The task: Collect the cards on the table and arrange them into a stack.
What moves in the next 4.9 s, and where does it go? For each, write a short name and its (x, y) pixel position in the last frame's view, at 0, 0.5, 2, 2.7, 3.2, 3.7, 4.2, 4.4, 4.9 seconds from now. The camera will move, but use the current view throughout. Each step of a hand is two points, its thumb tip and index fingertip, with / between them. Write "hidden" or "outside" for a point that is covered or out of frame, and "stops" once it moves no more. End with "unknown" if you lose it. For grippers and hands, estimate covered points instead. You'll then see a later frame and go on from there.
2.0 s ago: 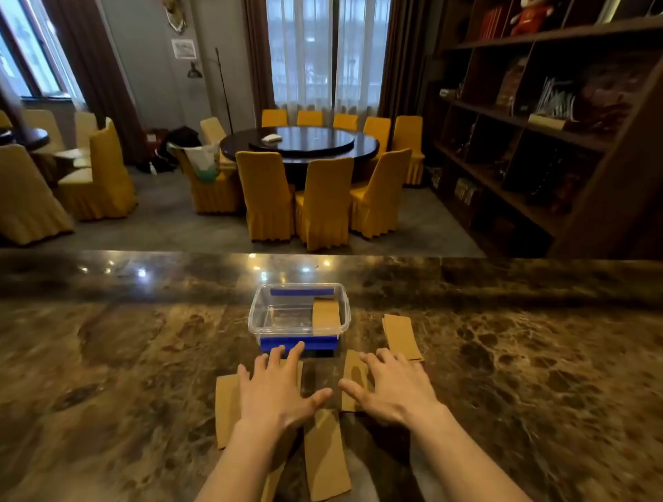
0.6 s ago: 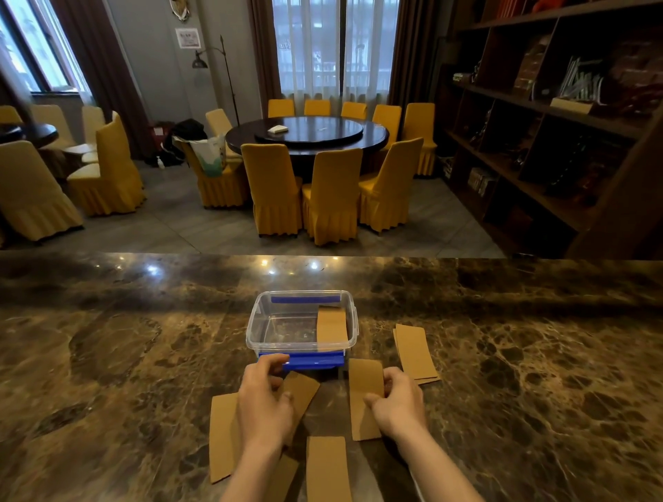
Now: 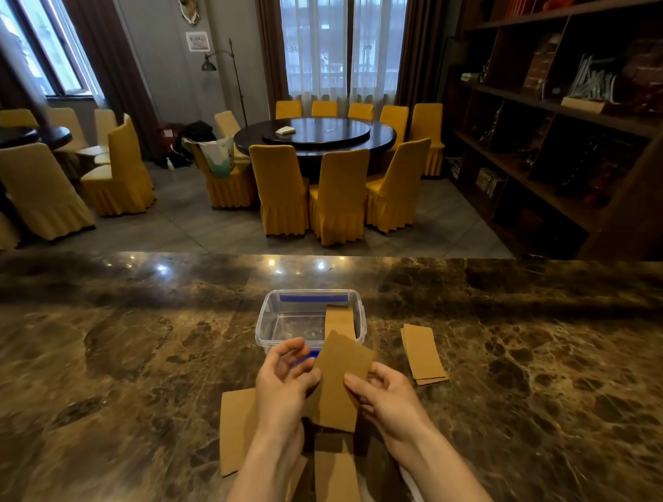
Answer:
brown cardboard card (top of stack): (341, 381) (372, 399) (333, 427) (329, 427) (334, 424) (329, 409) (331, 392) (350, 393) (411, 374)
brown cardboard card: (337, 471) (337, 471) (321, 399) hidden hidden hidden hidden hidden hidden
brown cardboard card: (293, 476) (293, 476) (268, 487) (298, 406) hidden hidden hidden hidden hidden
brown cardboard card: (237, 431) (237, 431) (237, 431) (243, 426) (257, 417) (299, 395) hidden hidden hidden
left hand: (318, 375)/(306, 342) (339, 485)/(329, 397) (287, 467)/(279, 431) (256, 393)/(240, 374) (260, 420)/(242, 383) (311, 397)/(299, 377) (332, 405)/(313, 367) (351, 399)/(333, 363) (411, 379)/(391, 349)
right hand: (344, 379)/(347, 366) (373, 393)/(379, 378) (332, 417)/(337, 397) (326, 418)/(329, 398) (334, 418)/(337, 397) (334, 409)/(337, 387) (330, 400)/(337, 375) (355, 399)/(360, 373) (413, 378)/(415, 357)

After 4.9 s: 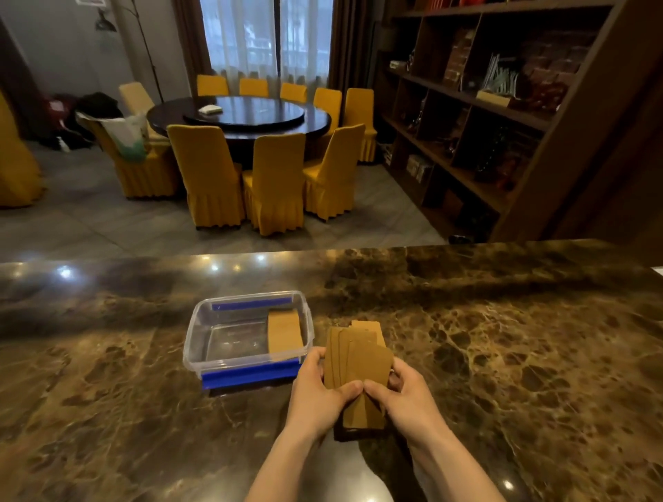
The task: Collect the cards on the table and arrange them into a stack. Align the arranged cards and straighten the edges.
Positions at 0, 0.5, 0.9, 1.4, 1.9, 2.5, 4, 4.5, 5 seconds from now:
brown cardboard card (top of stack): (363, 380) (391, 344) (379, 342) (382, 348) (403, 345) (413, 350) (417, 358) (416, 365) (421, 356)
left hand: (363, 385)/(340, 356) (368, 333)/(339, 326) (377, 332)/(342, 324) (378, 353)/(367, 337) (396, 355)/(390, 328) (408, 317)/(403, 315) (405, 326)/(413, 330) (426, 381)/(403, 345) (410, 362)/(411, 337)
right hand: (364, 384)/(365, 360) (392, 343)/(393, 327) (380, 333)/(386, 324) (382, 350)/(388, 335) (439, 310)/(395, 319) (412, 331)/(400, 340) (423, 331)/(397, 341) (437, 333)/(410, 351) (447, 319)/(424, 330)

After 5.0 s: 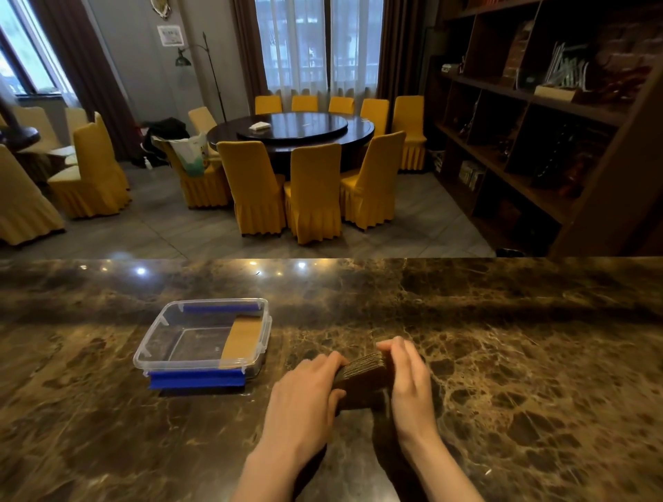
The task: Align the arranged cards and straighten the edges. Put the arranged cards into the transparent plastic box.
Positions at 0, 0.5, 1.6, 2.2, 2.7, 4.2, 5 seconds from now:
brown cardboard card (top of stack): (363, 380) (343, 392) (341, 393) (338, 394) (336, 396) (321, 367) (240, 337)
left hand: (350, 385)/(356, 357) (340, 398)/(346, 364) (303, 354)/(312, 350) (298, 356)/(312, 348) (296, 365)/(314, 359) (331, 367)/(327, 350) (230, 329)/(230, 311)
right hand: (396, 340)/(373, 350) (367, 362)/(351, 368) (369, 359)/(349, 374) (361, 356)/(357, 381) (362, 360)/(357, 381) (330, 373)/(332, 347) (250, 339)/(255, 316)

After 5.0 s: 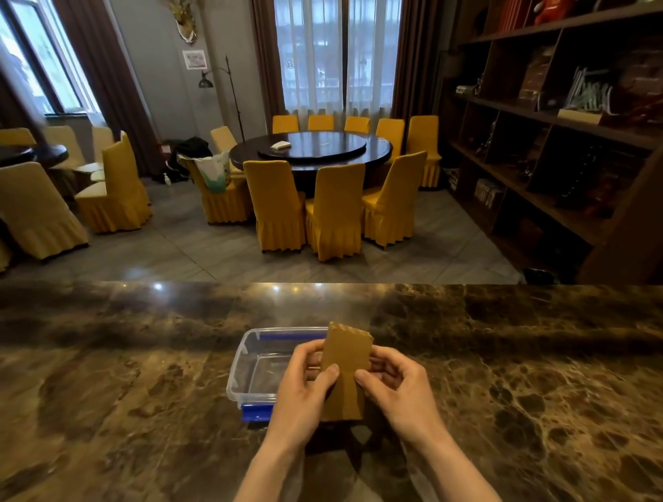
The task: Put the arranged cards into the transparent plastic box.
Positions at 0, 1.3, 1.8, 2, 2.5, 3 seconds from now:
brown cardboard card (top of stack): (344, 373) (290, 359) (292, 362) (295, 363) (299, 367) (295, 371)
left hand: (335, 364)/(332, 345) (279, 357)/(272, 341) (290, 351)/(277, 323) (290, 358)/(279, 329) (302, 363)/(282, 342) (291, 356)/(269, 338)
right hand: (355, 375)/(358, 351) (298, 362)/(304, 347) (294, 362)/(298, 356) (293, 364)/(302, 351) (305, 368)/(315, 344) (317, 355)/(311, 332)

